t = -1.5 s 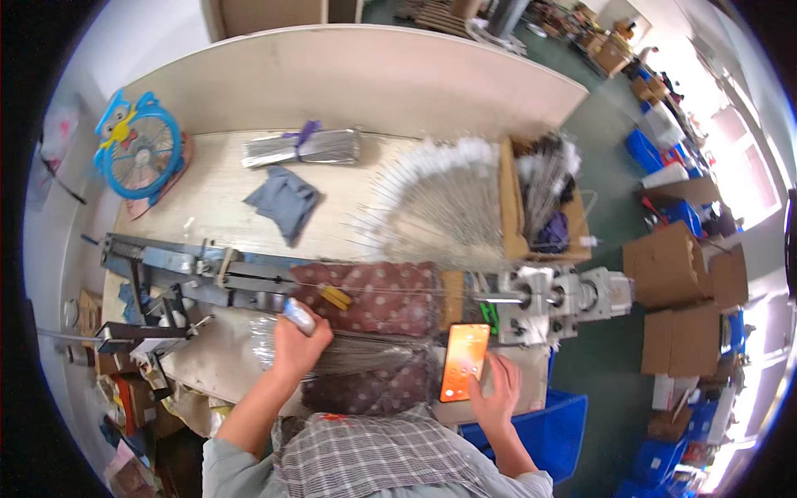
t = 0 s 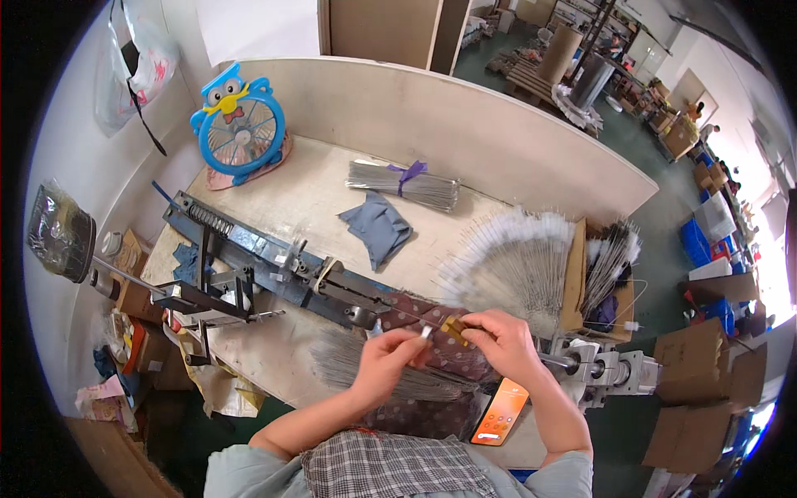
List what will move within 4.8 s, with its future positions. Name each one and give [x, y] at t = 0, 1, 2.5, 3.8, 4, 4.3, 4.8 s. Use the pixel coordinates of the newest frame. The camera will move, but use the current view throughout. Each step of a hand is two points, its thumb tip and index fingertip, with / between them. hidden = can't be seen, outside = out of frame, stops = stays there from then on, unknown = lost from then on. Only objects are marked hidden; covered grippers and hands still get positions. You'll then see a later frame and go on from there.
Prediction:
yellow bristle clip: [455, 330] [418, 317] [408, 306] [407, 323] stops
bristle cutter lever: [202, 342] [202, 342] [202, 342] [202, 342] [202, 342] [202, 342] [179, 330]
left hand: [417, 340]/[423, 345] [399, 320]/[412, 329] [401, 319]/[407, 310] [368, 311]/[402, 319] [372, 314]/[404, 314] [362, 343]/[373, 331] [169, 334]/[177, 334]
right hand: [469, 332]/[468, 320] [426, 314]/[429, 309] [418, 328]/[421, 303] [440, 342]/[443, 330] [447, 340]/[450, 323] [459, 375]/[459, 366] [452, 385]/[451, 379]

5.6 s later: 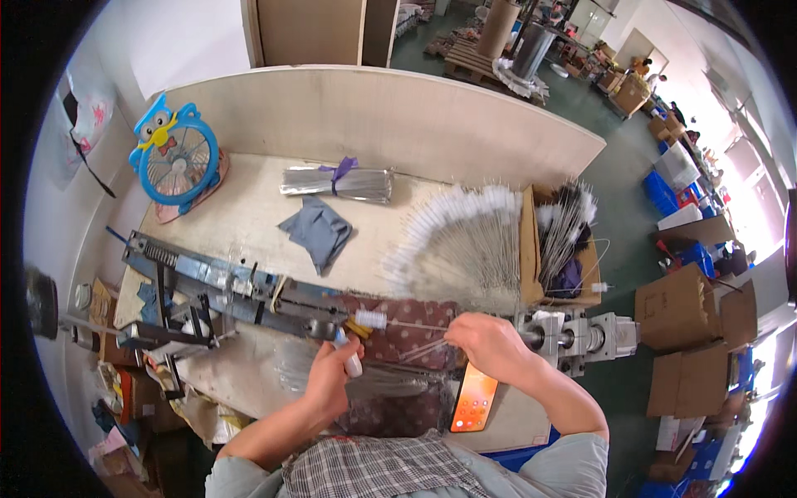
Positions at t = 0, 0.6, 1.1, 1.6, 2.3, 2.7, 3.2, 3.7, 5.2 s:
white-wrapped clamp lever: [349, 355] [284, 343] [291, 348] [291, 348] [297, 351] [332, 350] stops
yellow bristle clip: [357, 326] [357, 326] [357, 326] [357, 326] [357, 326] [357, 326] [360, 342] [363, 356] [361, 314]
wire-stem brush with white bristles: [423, 349] [401, 342] [408, 330] [450, 331] [338, 306] [344, 309] [388, 319] [388, 319] [345, 313]
left hand: [353, 340]/[352, 340] [286, 340]/[325, 366] [407, 364]/[417, 367] [442, 334]/[446, 332] [299, 327]/[323, 331] [350, 347]/[340, 347] [322, 345]/[313, 335] [218, 344]/[226, 346] [338, 318]/[364, 326]
right hand: [462, 341]/[453, 337] [466, 304]/[460, 301] [472, 288]/[468, 287] [485, 331]/[480, 322] [345, 313]/[344, 305] [360, 316]/[358, 307] [360, 348]/[363, 337] [372, 357]/[373, 347] [369, 313]/[368, 308]

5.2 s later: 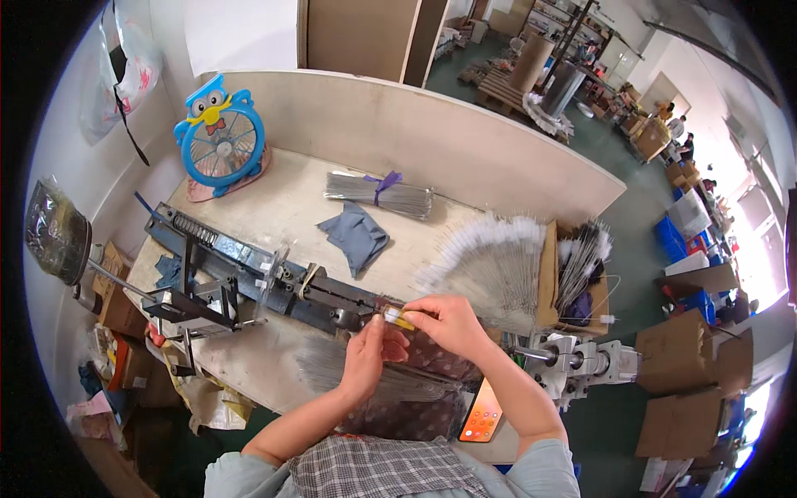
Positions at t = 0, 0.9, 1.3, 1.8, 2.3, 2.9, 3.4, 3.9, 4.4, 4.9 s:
wire-stem brush with white bristles: [391, 315] [395, 315] [396, 318] [391, 317] [395, 316] [402, 324] [412, 324] stops
bristle cutter lever: [188, 355] [188, 355] [188, 355] [188, 355] [188, 355] [188, 355] [188, 355] [171, 347] [189, 353] [189, 353]
left hand: [381, 319]/[401, 330] [389, 321]/[393, 319] [380, 320]/[389, 319] [380, 320]/[391, 320] [393, 321]/[396, 315] [353, 319]/[390, 320] [321, 345]/[320, 329] [168, 348]/[179, 349] [284, 388]/[259, 362] [364, 354]/[361, 341]
right hand: [411, 318]/[409, 314] [413, 330]/[408, 316] [404, 330]/[403, 310] [403, 328]/[402, 312] [411, 329]/[412, 311] [429, 342]/[430, 329] [438, 378]/[436, 369] [444, 386]/[448, 384] [451, 388]/[450, 381] [460, 392]/[458, 383]

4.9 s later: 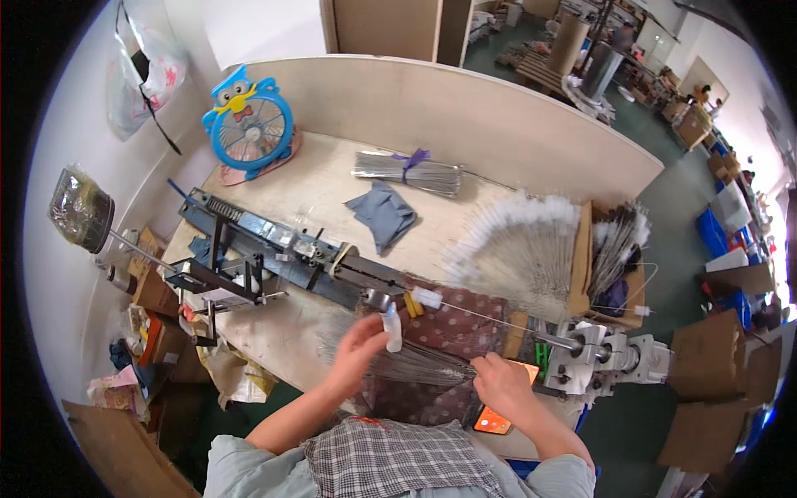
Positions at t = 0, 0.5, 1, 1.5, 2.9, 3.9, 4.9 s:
yellow bristle clip: [413, 304] [413, 304] [413, 304] [413, 304] [413, 302] [435, 321] [426, 290]
wire-stem brush with white bristles: [427, 298] [427, 298] [431, 320] hidden hidden hidden hidden
wire-stem brush with white bristles: hidden [439, 367] [518, 258] [496, 328] [452, 307] [452, 307] [412, 295]
left hand: [383, 332]/[382, 319] [353, 327]/[374, 352] [511, 335]/[508, 327] [478, 335]/[486, 319] [401, 330]/[392, 328] [320, 320]/[322, 323] [406, 296]/[416, 304]
right hand: [480, 378]/[479, 369] [504, 374]/[499, 363] [551, 306]/[549, 299] [520, 332]/[520, 326] [415, 324]/[417, 309] [447, 323]/[447, 310] [430, 294]/[434, 287]

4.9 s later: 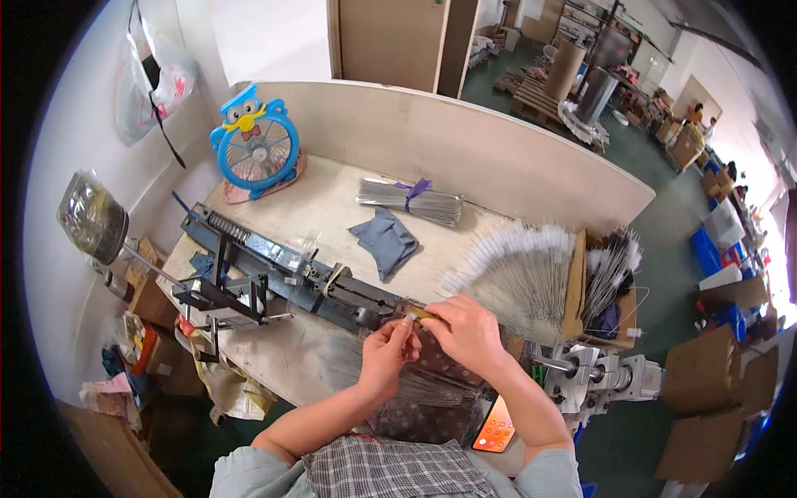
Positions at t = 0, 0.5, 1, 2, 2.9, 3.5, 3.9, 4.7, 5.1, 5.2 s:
yellow bristle clip: [423, 315] [415, 321] [413, 312] [408, 312] [412, 315] [416, 314] [413, 328] stops
wire-stem brush with white bristles: [408, 319] [413, 317] [408, 315] [408, 317] [415, 319] [419, 318] [417, 323] [427, 326] stops
left hand: [404, 320]/[413, 328] [385, 315]/[410, 319] [400, 320]/[410, 318] [400, 323]/[408, 319] [408, 325]/[411, 319] [412, 324]/[414, 315] [381, 320]/[409, 321] [199, 337]/[210, 338] [242, 344]/[254, 341] [277, 345]/[290, 341]
right hand: [428, 319]/[431, 312] [412, 328]/[418, 308] [426, 332]/[423, 316] [418, 331]/[418, 314] [425, 331]/[425, 316] [430, 336]/[434, 319] [447, 344]/[446, 337] [457, 395]/[456, 392] [457, 403]/[460, 394] [459, 402]/[460, 393]

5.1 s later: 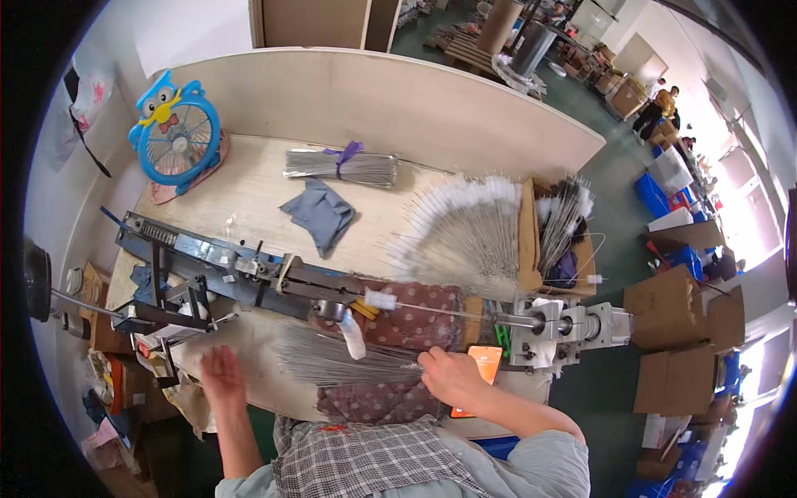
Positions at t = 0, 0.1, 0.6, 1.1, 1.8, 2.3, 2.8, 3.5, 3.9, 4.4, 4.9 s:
white-wrapped clamp lever: [352, 336] [352, 336] [284, 319] [343, 337] [343, 337] [304, 330] [347, 334] [334, 332] [334, 332] [334, 332] hidden
yellow bristle clip: [365, 308] [365, 308] [365, 308] [365, 308] [365, 308] [365, 308] [365, 308] [364, 323] [377, 331] [417, 306] [367, 282]
thin folded metal wire: hidden hidden [395, 359] [465, 269] [398, 300] [328, 292] [364, 298] [374, 309] stops
left hand: [200, 354]/[211, 347] [233, 347]/[245, 340] [274, 312]/[312, 330] [458, 327]/[460, 317] [391, 348]/[388, 339] [294, 301]/[327, 327] [352, 324]/[353, 323] [219, 328]/[231, 331] [228, 329]/[232, 330] [395, 311]/[403, 312] [354, 300]/[361, 303]
right hand: [425, 375]/[427, 365] [427, 373]/[427, 364] [438, 365]/[431, 353] [499, 292]/[499, 282] [387, 308]/[390, 304] [346, 296]/[353, 293] [381, 314]/[376, 301] [374, 332]/[380, 322] [391, 335]/[388, 321] [429, 308]/[425, 293] [381, 290]/[382, 279]

